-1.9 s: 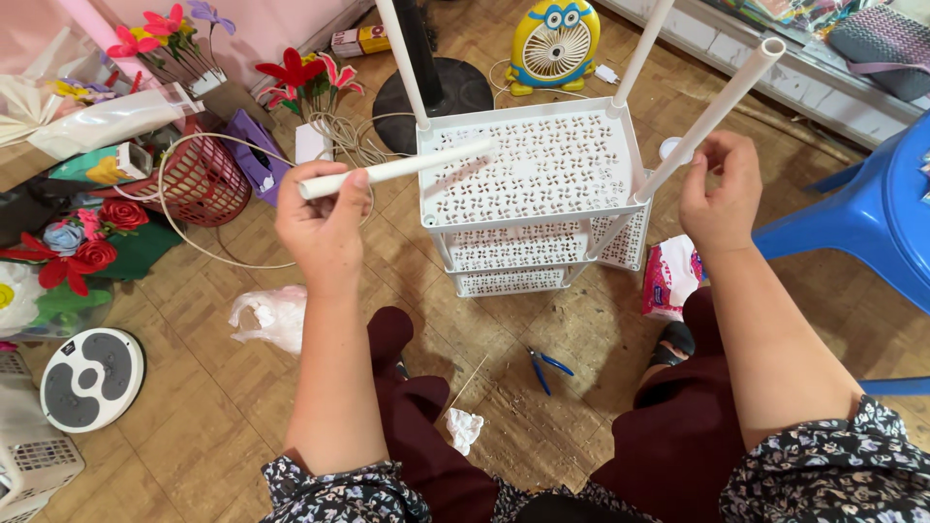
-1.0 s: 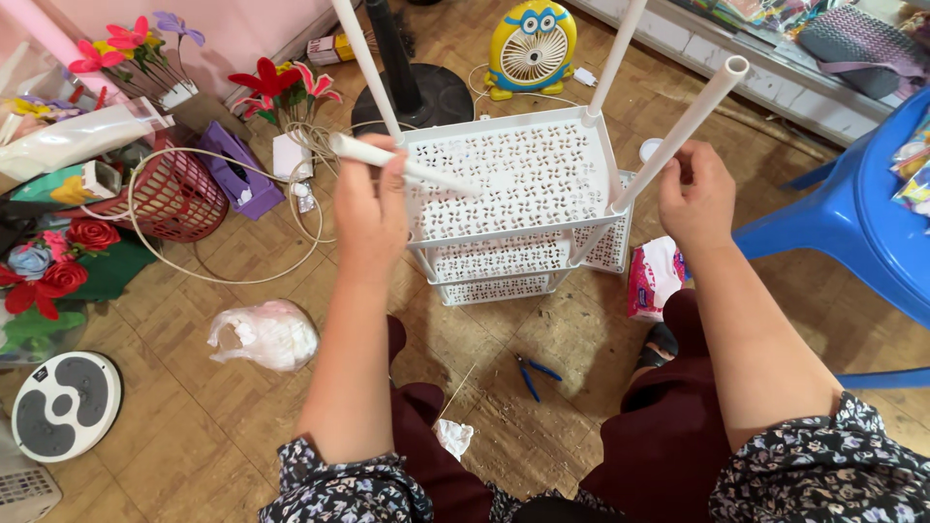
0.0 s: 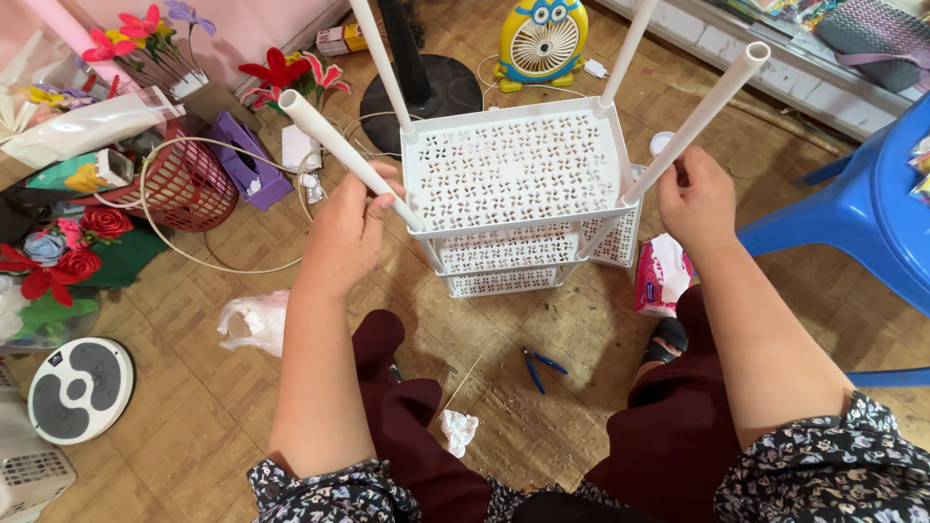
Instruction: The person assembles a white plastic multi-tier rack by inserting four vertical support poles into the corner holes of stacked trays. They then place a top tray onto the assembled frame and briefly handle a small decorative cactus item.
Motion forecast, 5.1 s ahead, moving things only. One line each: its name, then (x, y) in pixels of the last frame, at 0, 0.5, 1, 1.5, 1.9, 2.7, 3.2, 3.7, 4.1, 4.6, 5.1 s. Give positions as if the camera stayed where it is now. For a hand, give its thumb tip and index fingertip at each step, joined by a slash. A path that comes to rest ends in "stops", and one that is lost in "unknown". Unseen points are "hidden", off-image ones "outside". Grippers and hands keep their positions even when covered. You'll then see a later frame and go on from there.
white plastic support pole: (352, 160) (380, 161) (387, 155) (372, 133) (317, 197) (370, 177) (391, 162) stops
white perforated tray: (613, 237) (613, 237) (613, 237) (613, 237) (613, 237) (613, 237) (613, 237) (613, 237) (613, 237) (643, 167) (635, 169)
white multi-tier plastic rack: (513, 196) (513, 196) (513, 196) (513, 196) (513, 196) (513, 196) (513, 196) (519, 166) (522, 162) (516, 141) (517, 136)
left hand: (388, 194)/(386, 173) (408, 196)/(402, 181) (421, 204)/(413, 191) (332, 203)/(309, 147) (250, 156)/(252, 161) (362, 151)/(374, 158) (386, 150)/(393, 137) (544, 210)/(551, 167) (555, 191)/(542, 155) (542, 157)/(529, 129) (541, 151)/(528, 124)
right hand: (664, 165)/(666, 156) (655, 167)/(656, 156) (652, 172)/(652, 162) (650, 173)/(650, 164) (645, 177)/(643, 164) (643, 181)/(640, 169) (639, 178)/(639, 173) (629, 224)/(630, 218) (587, 248)/(586, 246) (604, 245)/(600, 256) (614, 260)/(615, 260)

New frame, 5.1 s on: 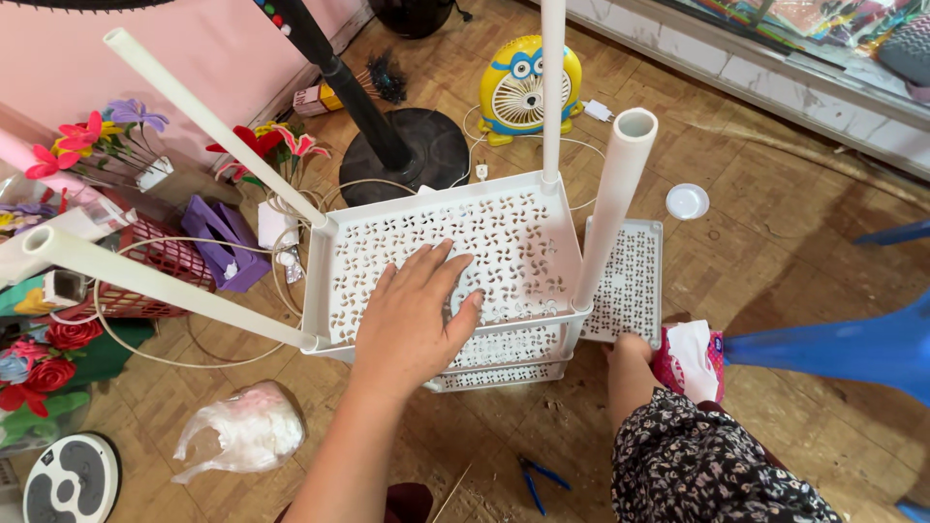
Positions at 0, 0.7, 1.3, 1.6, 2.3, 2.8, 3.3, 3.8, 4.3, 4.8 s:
white perforated tray: (623, 280) (768, 81) hidden hidden hidden hidden hidden hidden hidden hidden
white multi-tier plastic rack: (448, 276) (444, 335) outside stops
left hand: (475, 300)/(463, 257) (478, 374)/(468, 326) outside outside (11, 404)/outside (27, 403)/(35, 357) (22, 350)/(83, 280) (27, 355)/(84, 276) (28, 367)/(104, 260) (29, 376)/(91, 263)
right hand: (629, 340)/(632, 338) (781, 179)/(791, 175) outside outside/(929, 134) (804, 145)/outside (750, 125)/(681, 7) (747, 129)/(671, 10) (715, 135)/(656, 23) (706, 146)/(672, 41) (714, 157)/(668, 65)

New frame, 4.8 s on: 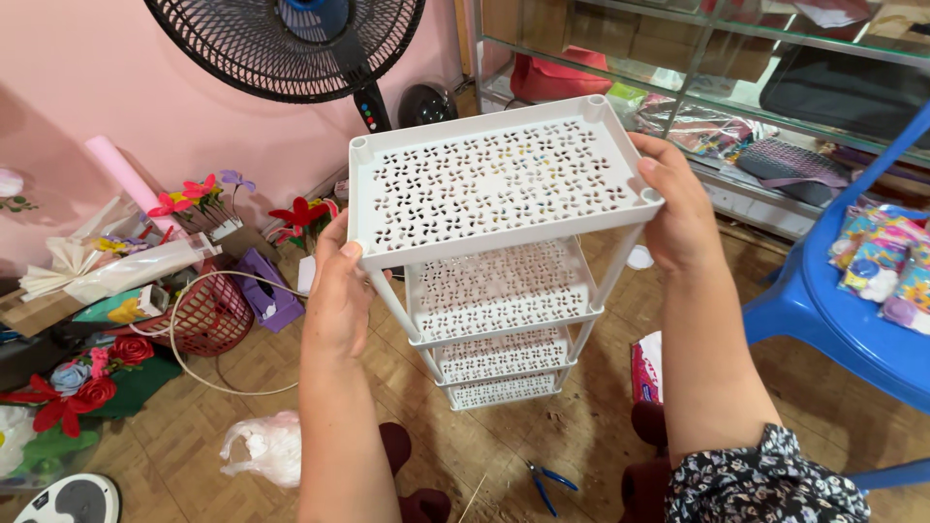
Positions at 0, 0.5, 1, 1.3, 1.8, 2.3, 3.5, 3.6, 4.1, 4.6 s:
white perforated tray: (494, 183) (505, 195) (512, 218) (519, 221) (522, 226) (525, 235) (515, 243) (516, 230) (520, 223) (521, 216)
left hand: (349, 250)/(353, 215) (344, 203)/(369, 166) (355, 174)/(380, 171) (356, 177)/(380, 182) (361, 188)/(391, 192) (354, 188)/(391, 191) (353, 161)/(402, 170) (358, 186)/(401, 188) (405, 193)/(411, 175) (406, 201)/(410, 159)
right hand: (646, 162)/(628, 140) (655, 137)/(626, 113) (626, 145)/(603, 129) (638, 152)/(611, 134) (649, 152)/(618, 130) (649, 157)/(618, 136) (633, 167)/(607, 151) (625, 158)/(602, 142) (408, 173)/(376, 138) (418, 182)/(373, 154)

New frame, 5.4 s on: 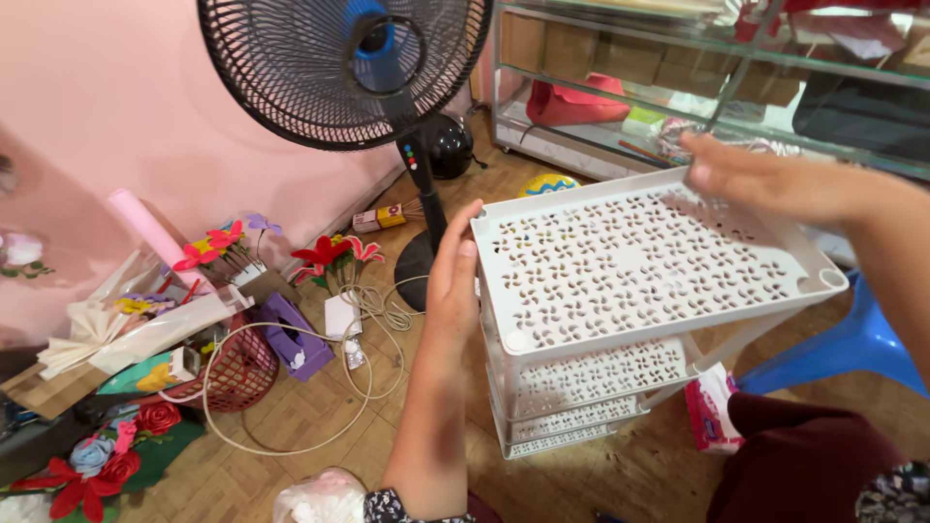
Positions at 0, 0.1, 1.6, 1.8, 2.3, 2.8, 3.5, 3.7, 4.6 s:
white plastic support pole: (510, 386) (510, 386) (464, 358) (460, 355) (451, 343) (447, 339) (452, 348) (672, 276) (672, 276)
white perforated tray: (639, 264) (636, 254) (573, 231) (563, 225) (536, 205) (522, 200) (522, 208) (515, 206) (515, 206)
white multi-tier plastic rack: (589, 385) (589, 385) (566, 361) (560, 360) (543, 339) (531, 329) stops
left hand: (467, 242)/(478, 207) (464, 240)/(476, 204) (491, 390)/(456, 363) (488, 386)/(481, 375) (478, 377)/(471, 370) (474, 373)/(467, 363) (473, 373)/(462, 358) (467, 388)/(425, 369) (704, 401)/(722, 380)
right hand: (706, 172)/(702, 132) (771, 78)/(786, 13) (659, 358)/(665, 333) (652, 344)/(646, 338) (630, 313)/(627, 293) (617, 299)/(613, 281) (628, 319)/(626, 296) (666, 346)/(671, 315) outside

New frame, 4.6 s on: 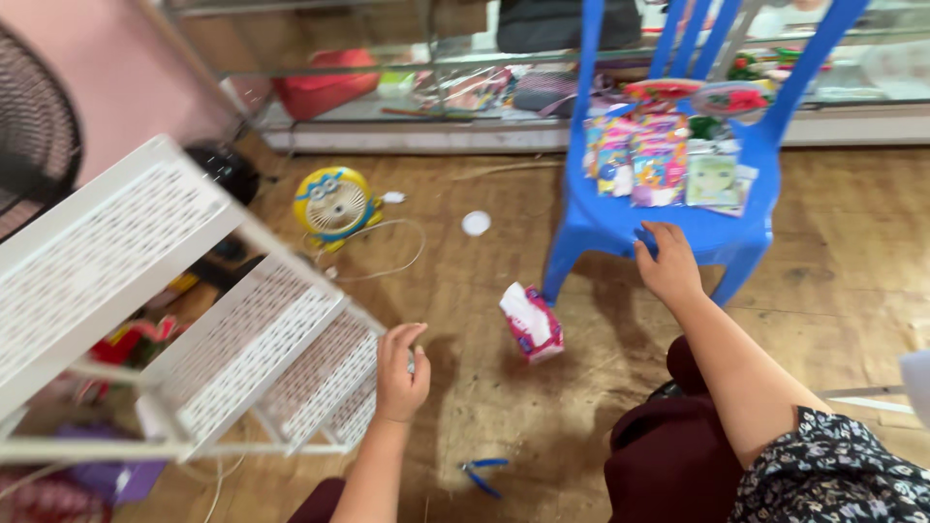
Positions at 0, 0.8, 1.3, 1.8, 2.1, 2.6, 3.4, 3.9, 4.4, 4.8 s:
blue plastic chair: (671, 196) (656, 203) (645, 203) (580, 209) (547, 222) (508, 243) (483, 271) stops
pink tissue pack: (532, 323) (532, 323) (532, 323) (532, 323) (532, 323) (532, 323) (504, 345) (487, 358) (491, 364) (499, 355)
left hand: (419, 349)/(420, 325) (556, 220)/(554, 223) (552, 214)/(544, 215) (489, 233)/(489, 234) (459, 253)/(460, 253) (424, 283)/(426, 281) (399, 386)/(404, 376) (404, 398)/(410, 388) (385, 410)/(389, 398) (394, 393)/(397, 381)
right hand: (639, 242)/(646, 221) (745, 217)/(756, 230) (730, 210)/(746, 227) (657, 208)/(672, 222) (624, 216)/(635, 230) (586, 231)/(587, 241) (476, 367)/(477, 364) (513, 355)/(506, 345) (502, 375)/(500, 361) (495, 361)/(496, 351)

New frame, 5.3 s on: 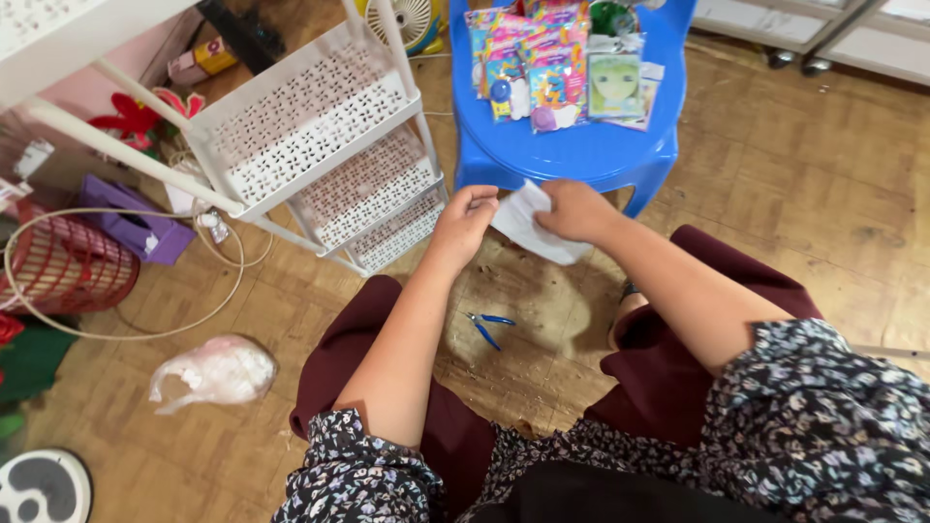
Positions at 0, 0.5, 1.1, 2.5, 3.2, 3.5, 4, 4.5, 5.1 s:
white tissue sheet: (532, 225) (578, 188) (566, 136) (504, 102) (538, 119) (590, 105) (652, 61) (652, 27) (617, 79)
colorful toy packet: (557, 93) (557, 93) (557, 93) (470, 173) (496, 162) (513, 150) (545, 127) stops
small decorative cactus basket: (615, 17) (615, 17) (615, 17) (615, 17) (615, 17) (615, 17) (632, 22) (644, 8) (593, 50)
left hand: (497, 201)/(497, 188) (514, 211)/(510, 188) (495, 159)/(500, 150) (463, 146)/(488, 127) (473, 153)/(476, 148) (484, 152)/(487, 147) (517, 153)/(509, 140) (531, 163)/(532, 158) (478, 146)/(477, 133)
right hand: (540, 218)/(546, 202) (578, 137)/(591, 126) (572, 94)/(599, 72) (483, 149)/(474, 116) (530, 104)/(522, 121) (617, 37)/(625, 44) (660, 11)/outside outside (636, 19)/outside

